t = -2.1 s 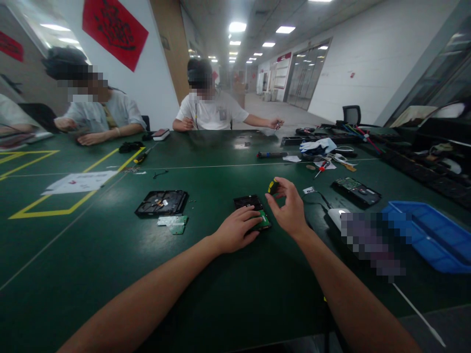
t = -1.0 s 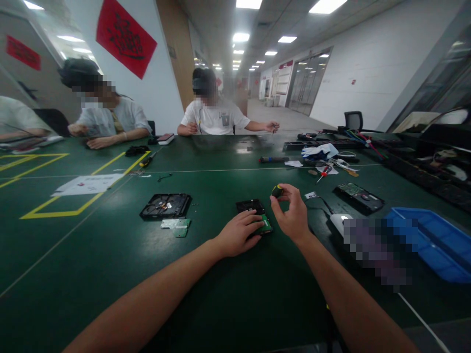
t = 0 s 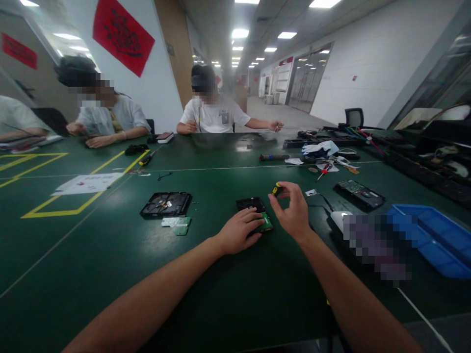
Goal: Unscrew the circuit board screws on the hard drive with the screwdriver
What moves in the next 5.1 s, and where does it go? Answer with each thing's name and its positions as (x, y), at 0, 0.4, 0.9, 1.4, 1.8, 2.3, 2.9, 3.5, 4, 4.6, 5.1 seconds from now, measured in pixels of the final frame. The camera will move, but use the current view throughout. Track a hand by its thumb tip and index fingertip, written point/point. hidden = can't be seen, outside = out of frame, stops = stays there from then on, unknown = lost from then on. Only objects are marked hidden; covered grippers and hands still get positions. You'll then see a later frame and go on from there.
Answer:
right hand: (272, 196)/(279, 183) (273, 196)/(279, 183) (273, 196)/(278, 183) (273, 196)/(279, 184) (272, 196)/(278, 184) (273, 196)/(279, 184) (276, 195)/(280, 182) (277, 196)/(278, 181) (273, 196)/(278, 184) (273, 196)/(276, 182) (268, 193)/(269, 181)

